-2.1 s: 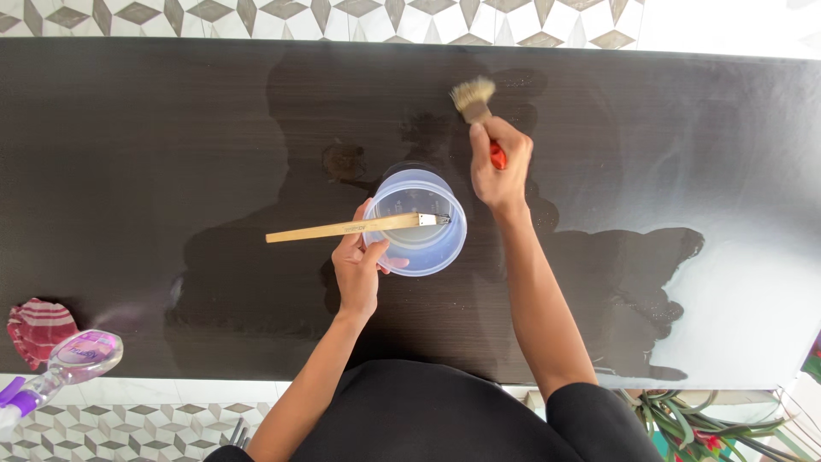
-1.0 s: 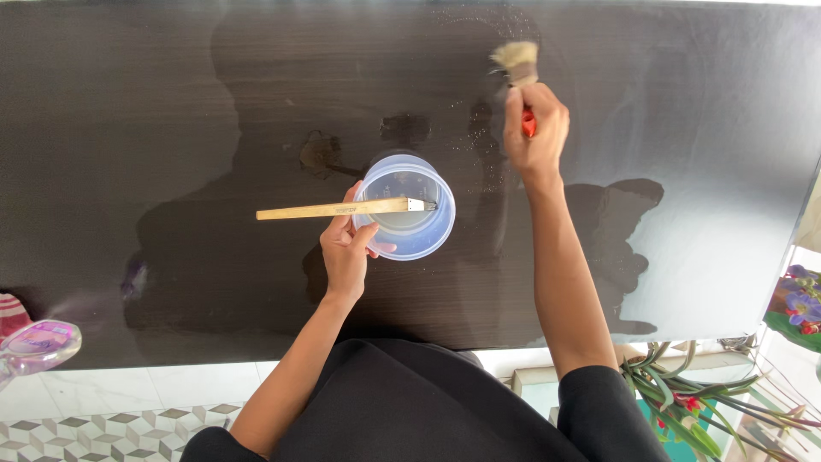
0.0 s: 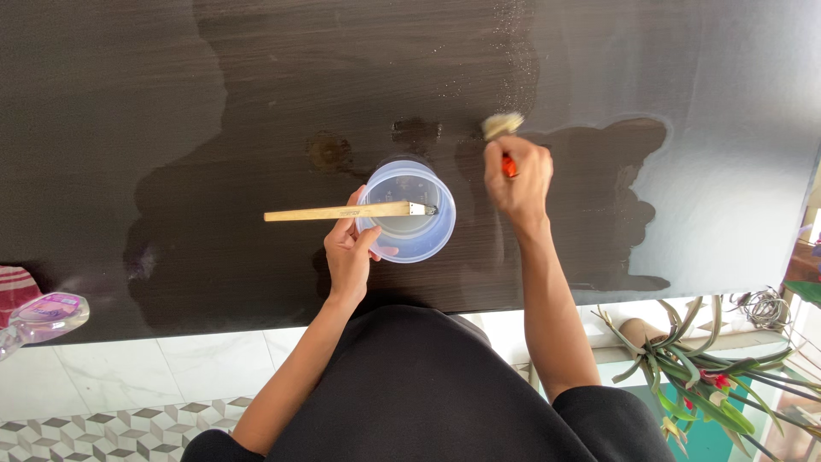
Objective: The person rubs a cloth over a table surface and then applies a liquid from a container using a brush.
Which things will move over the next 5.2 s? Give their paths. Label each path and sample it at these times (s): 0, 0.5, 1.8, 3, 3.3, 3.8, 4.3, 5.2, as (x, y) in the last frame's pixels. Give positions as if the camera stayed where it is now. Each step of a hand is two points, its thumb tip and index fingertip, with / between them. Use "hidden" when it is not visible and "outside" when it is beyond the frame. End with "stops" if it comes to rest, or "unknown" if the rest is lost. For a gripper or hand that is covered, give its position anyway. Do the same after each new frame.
wide brush with red handle: (505, 144) (510, 145) (374, 182) (346, 133) (296, 124) (301, 111) (303, 108) (290, 82)
clear plastic container: (405, 213) (404, 216) (288, 229) (267, 212) (265, 209) (260, 203) stops
thin brush with long wooden handle: (351, 212) (350, 216) (234, 235) (213, 216) (211, 215) (207, 211) stops
left hand: (378, 228)/(364, 187) (376, 234)/(363, 194) (262, 249)/(246, 213) (238, 230)/(226, 194) (236, 226)/(223, 191) (232, 221)/(219, 188) stops
right hand: (499, 137)/(504, 164) (505, 142)/(507, 168) (367, 190)/(371, 199) (343, 141)/(353, 160) (305, 135)/(319, 147) (312, 122)/(320, 140) (319, 118)/(328, 135) (305, 92)/(319, 107)

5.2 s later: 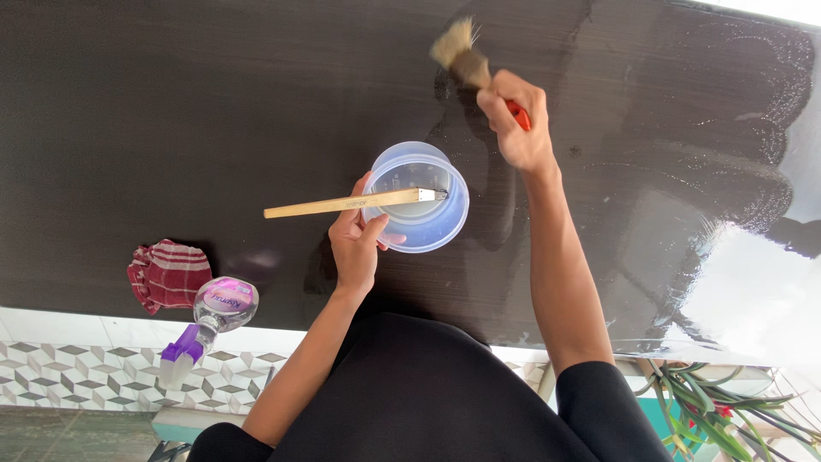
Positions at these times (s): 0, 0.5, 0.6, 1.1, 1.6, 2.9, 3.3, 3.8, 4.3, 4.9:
wide brush with red handle: (481, 78) (486, 70) (517, 63) (523, 24) (519, 19) (529, 70) (513, 96) (534, 150) (536, 189) (546, 224)
clear plastic container: (416, 198) (413, 194) (415, 194) (417, 192) (419, 192) (423, 203) (425, 208) (437, 223) (452, 230) (422, 260)
thin brush with long wooden handle: (357, 203) (354, 200) (354, 200) (357, 200) (363, 202) (370, 208) (373, 211) (388, 224) (402, 229) (376, 262)
left hand: (386, 215)/(371, 174) (384, 213)/(368, 173) (384, 213)/(367, 173) (388, 211)/(371, 172) (391, 211)/(375, 173) (394, 222)/(382, 184) (397, 226)/(386, 187) (410, 239)/(400, 201) (424, 249)/(416, 210) (398, 279)/(387, 242)
right hand: (498, 92)/(506, 110) (498, 77)/(504, 99) (509, 75)/(515, 100) (509, 38)/(508, 54) (511, 33)/(509, 54) (518, 87)/(519, 104) (506, 112)/(511, 126) (530, 167)/(534, 182) (534, 207)/(539, 217) (539, 236)/(545, 247)

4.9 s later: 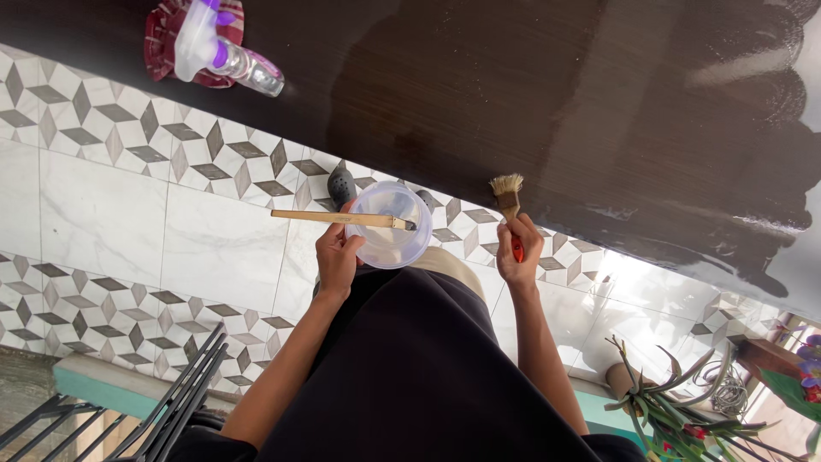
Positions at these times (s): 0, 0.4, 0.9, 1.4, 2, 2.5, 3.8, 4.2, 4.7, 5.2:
wide brush with red handle: (512, 217) (431, 192) (360, 163) (364, 168) (375, 148) (381, 129) (474, 88) (458, 54) (440, 58) (439, 54)
clear plastic container: (389, 226) (345, 220) (303, 212) (305, 212) (337, 215) (348, 209) (408, 180) (395, 176) (369, 159) (359, 150)
thin brush with long wooden handle: (344, 218) (298, 214) (255, 202) (259, 198) (296, 199) (303, 195) (362, 172) (347, 164) (318, 148) (305, 143)
left hand: (362, 239)/(359, 202) (317, 235)/(311, 196) (273, 224)/(271, 185) (273, 224)/(275, 181) (306, 223)/(311, 183) (316, 220)/(320, 179) (378, 192)/(379, 156) (362, 186)/(364, 147) (336, 170)/(336, 128) (324, 163)/(322, 120)
right hand: (503, 226)/(507, 239) (426, 207)/(425, 210) (357, 177)/(359, 180) (360, 182)/(364, 190) (371, 160)/(379, 172) (378, 143)/(386, 155) (461, 96)/(464, 107) (446, 75)/(446, 81) (425, 71)/(427, 89) (421, 68)/(426, 89)

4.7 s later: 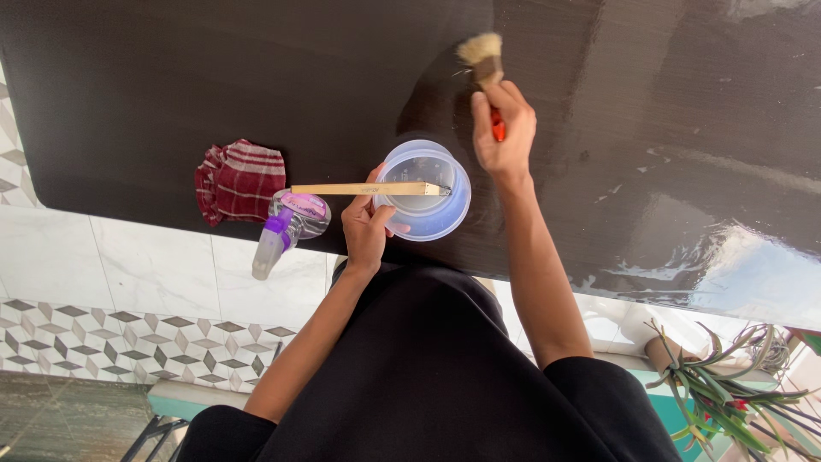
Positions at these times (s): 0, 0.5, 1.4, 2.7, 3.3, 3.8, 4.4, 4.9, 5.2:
wide brush with red handle: (490, 86) (490, 83) (486, 81) outside outside (450, 71) (432, 167) (419, 227) (421, 239)
clear plastic container: (422, 191) (412, 185) (409, 178) (412, 168) (414, 172) (421, 197) (414, 259) (372, 279) (370, 286)
thin brush with long wooden handle: (371, 189) (360, 187) (354, 179) (350, 175) (354, 178) (362, 203) (360, 258) (325, 273) (327, 277)
left hand: (391, 208)/(385, 166) (380, 203)/(372, 161) (377, 198)/(368, 155) (379, 189)/(366, 148) (381, 193)/(369, 152) (388, 216)/(379, 174) (382, 272)/(376, 234) (344, 294)/(340, 254) (341, 299)/(340, 258)
right hand: (476, 101)/(479, 118) (473, 100)/(479, 119) (475, 95)/(480, 115) outside/(495, 22) outside/(488, 6) (445, 89)/(458, 103) (428, 184)/(440, 196) (414, 242)/(422, 253) (415, 251)/(420, 259)

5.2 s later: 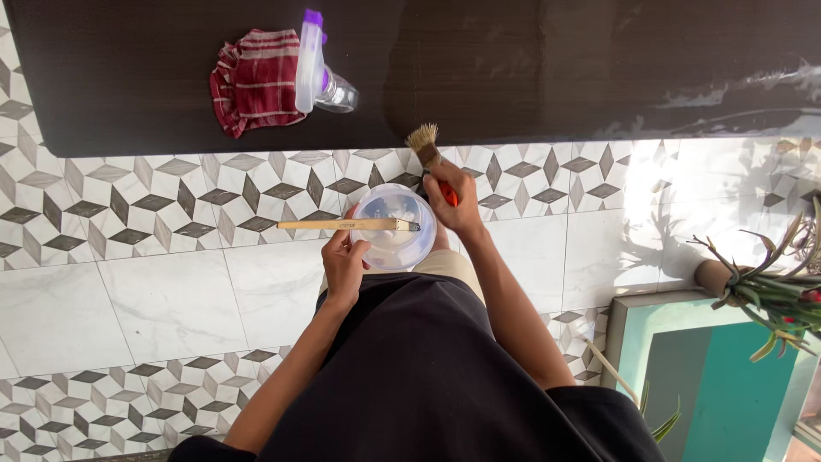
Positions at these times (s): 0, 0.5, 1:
wide brush with red handle: (435, 166) (471, 167) (566, 171)
clear plastic container: (393, 227) (421, 222) (489, 215)
thin brush with long wooden handle: (349, 225) (376, 219) (443, 214)
left hand: (367, 244)/(359, 205) (396, 241)/(382, 202) (464, 234)/(450, 195)
right hand: (431, 178)/(437, 187) (466, 180)/(466, 181) (563, 185)/(561, 190)

